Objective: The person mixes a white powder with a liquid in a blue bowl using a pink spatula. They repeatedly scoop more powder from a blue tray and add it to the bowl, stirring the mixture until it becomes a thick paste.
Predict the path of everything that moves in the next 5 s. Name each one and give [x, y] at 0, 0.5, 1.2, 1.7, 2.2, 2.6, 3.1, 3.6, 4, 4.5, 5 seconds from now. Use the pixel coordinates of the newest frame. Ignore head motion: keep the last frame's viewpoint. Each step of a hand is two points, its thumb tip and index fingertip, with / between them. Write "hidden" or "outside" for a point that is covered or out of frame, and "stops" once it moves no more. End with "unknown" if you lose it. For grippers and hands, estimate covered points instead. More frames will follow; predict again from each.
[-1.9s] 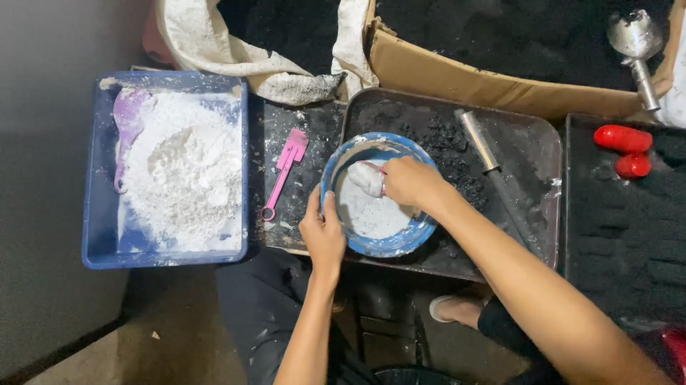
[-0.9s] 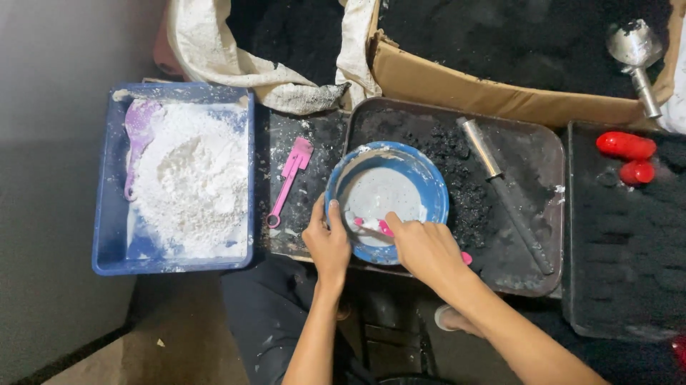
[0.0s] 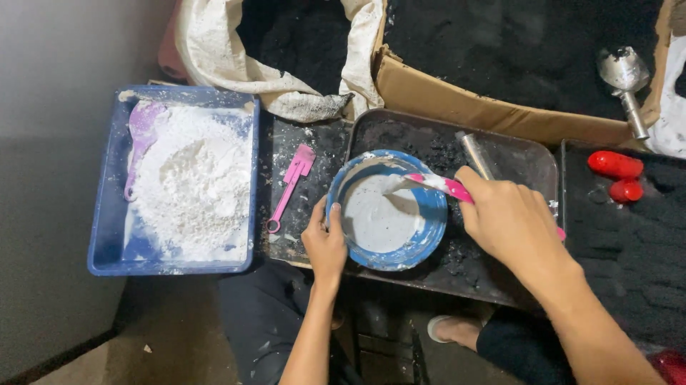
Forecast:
bright pink mixing spoon: [463, 195] [468, 197] [415, 180] [394, 190] [386, 225] [419, 231] [418, 181] [414, 205] [409, 230] [408, 233] [391, 233]
left hand: [335, 207]/[332, 198] [335, 206]/[330, 196] [349, 238]/[335, 211] [346, 232]/[332, 223] [348, 236]/[332, 224] [345, 235]/[330, 223] [340, 233]/[326, 221] [342, 232]/[326, 221] [342, 232]/[326, 221] [354, 228]/[332, 233] [346, 247]/[341, 248]
right hand: [469, 199]/[465, 191] [464, 203]/[470, 192] [411, 184]/[404, 194] [386, 201]/[387, 198] [382, 223]/[379, 229] [417, 226]/[408, 222] [413, 182]/[414, 188] [403, 218]/[405, 212] [400, 238]/[399, 235] [400, 241]/[398, 232] [384, 230]/[384, 230]

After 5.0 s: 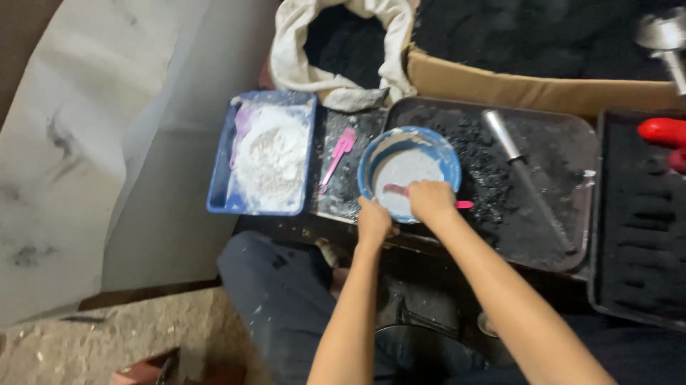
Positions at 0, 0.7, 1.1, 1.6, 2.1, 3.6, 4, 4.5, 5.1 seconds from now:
blue mixing bowl: [408, 174] [417, 173] [416, 163] [418, 162] [416, 165] [417, 162] [418, 160] [425, 164] [419, 162]
bright pink mixing spoon: [423, 197] [431, 198] [457, 158] [436, 174] [454, 156] [430, 192] [435, 179] [441, 179] [441, 179]
left hand: [379, 201]/[376, 205] [377, 187]/[371, 189] [381, 166]/[375, 167] [374, 156]/[367, 158] [376, 152]/[369, 151] [377, 146]/[375, 152] [375, 147]/[373, 154] [372, 149]/[369, 148] [379, 148]/[374, 154]
right hand: [417, 192]/[418, 194] [428, 193]/[426, 183] [453, 150]/[451, 142] [426, 169]/[425, 175] [444, 153]/[442, 149] [416, 188]/[415, 191] [409, 177]/[411, 156] [253, 260]/[246, 212] [452, 171]/[462, 158]

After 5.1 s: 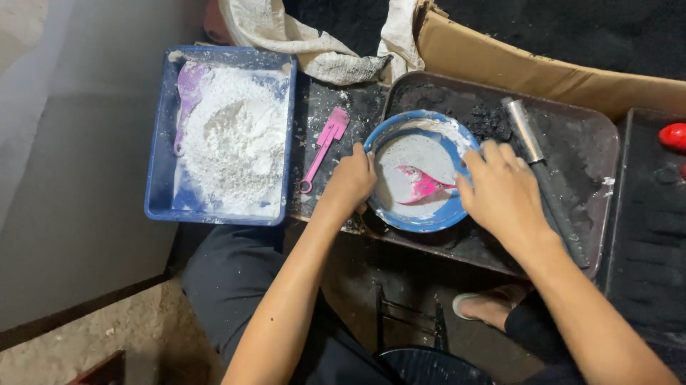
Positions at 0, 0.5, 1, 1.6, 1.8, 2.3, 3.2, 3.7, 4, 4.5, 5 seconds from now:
bright pink mixing spoon: [445, 187] [435, 189] [474, 151] [435, 160] [429, 167] [464, 188] [455, 169] [440, 185] [448, 133] [445, 117] [485, 165]
left hand: [377, 155]/[367, 159] [376, 155]/[368, 158] [371, 155]/[366, 157] [372, 149]/[366, 146] [369, 149]/[363, 148] [373, 147]/[364, 144] [375, 144]/[365, 141] [376, 146]/[368, 147] [374, 146]/[367, 150] stops
right hand: [458, 181]/[470, 165] [424, 191]/[439, 194] [473, 155]/[472, 156] [424, 160]/[424, 162] [423, 165]/[417, 163] [460, 194]/[454, 182] [453, 172]/[444, 166] [437, 188]/[425, 180] [439, 133]/[429, 130] [442, 122]/[429, 123] [476, 169]/[460, 160]

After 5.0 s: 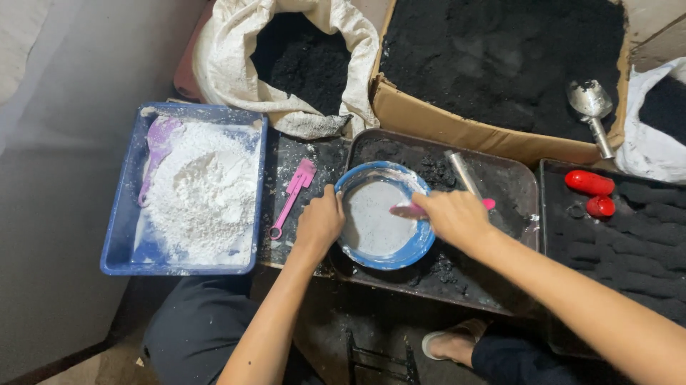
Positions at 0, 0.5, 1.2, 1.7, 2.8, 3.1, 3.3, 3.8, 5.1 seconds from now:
bright pink mixing spoon: [437, 209] [402, 173] [439, 223] [431, 206] stops
light purple spoon: [156, 155] [156, 155] [156, 155] [156, 155] [153, 160] [155, 158] [156, 159] [151, 178] [177, 194]
left hand: [340, 196]/[334, 199] [343, 193]/[335, 196] [344, 194]/[338, 198] [346, 196]/[336, 200] [125, 172]/[128, 171] [144, 173]/[143, 190] [152, 169]/[142, 183] [153, 196]/[145, 198] [164, 204]/[173, 203]
right hand: [430, 212]/[416, 204] [400, 176]/[389, 180] [429, 222]/[414, 215] [425, 204]/[425, 198] [432, 217]/[431, 209] [427, 217]/[428, 205] stops

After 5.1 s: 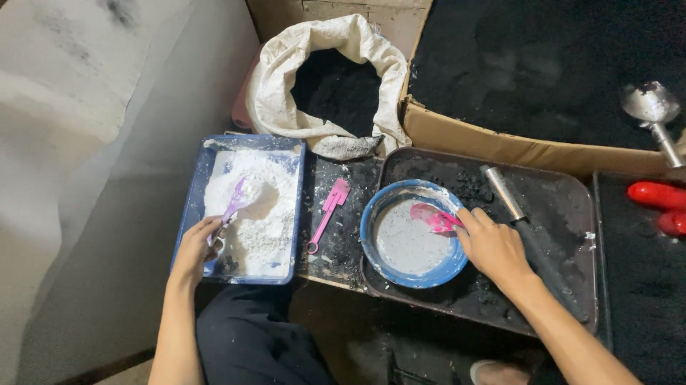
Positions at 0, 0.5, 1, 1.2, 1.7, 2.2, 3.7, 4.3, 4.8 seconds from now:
bright pink mixing spoon: [461, 225] [460, 225] [459, 223] [459, 224] [461, 225] [460, 224] [442, 239] [447, 232] [464, 241]
light purple spoon: [229, 212] [242, 212] [256, 214] [255, 215] [247, 217] [296, 211] [247, 222] [247, 226] [247, 229]
left hand: [218, 220]/[226, 219] [237, 218]/[239, 215] [248, 220]/[253, 218] [249, 218]/[254, 216] [237, 225]/[245, 223] [286, 218]/[289, 214] [247, 230]/[236, 232] [265, 220]/[262, 207] [376, 217]/[360, 209]
right hand: [459, 232]/[460, 219] [457, 231]/[461, 220] [455, 230]/[461, 219] [457, 232]/[461, 220] [457, 231]/[462, 221] [458, 231]/[462, 221] [435, 243]/[432, 233] [444, 234]/[440, 220] [455, 235]/[460, 236]

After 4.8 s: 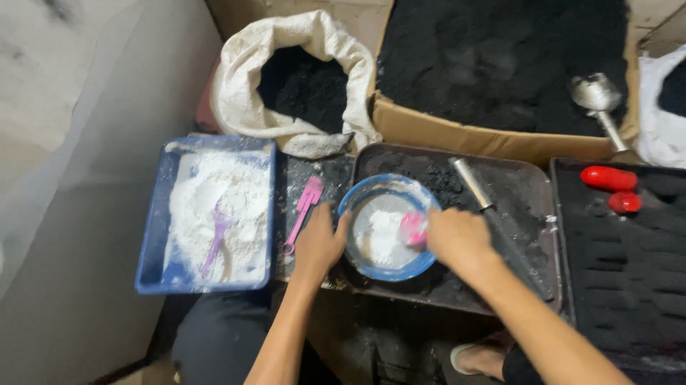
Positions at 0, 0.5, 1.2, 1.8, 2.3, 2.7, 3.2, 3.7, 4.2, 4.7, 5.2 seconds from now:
bright pink mixing spoon: [437, 232] [420, 227] [415, 233] [425, 225] [427, 192] [418, 210] [398, 222] [427, 216] [416, 223] [440, 253] [412, 247]
left hand: [350, 214]/[334, 207] [347, 192]/[337, 190] [339, 185]/[325, 171] [350, 206]/[344, 200] [346, 209]/[348, 200] [346, 202]/[347, 206] stops
right hand: [428, 227]/[433, 227] [416, 237]/[419, 221] [311, 339]/[297, 310] [429, 237]/[421, 223] [427, 193]/[426, 189] [418, 214]/[420, 212] [391, 223]/[386, 225] [434, 220]/[428, 213] [416, 226]/[412, 221] [443, 259]/[431, 248] [415, 249]/[403, 240]

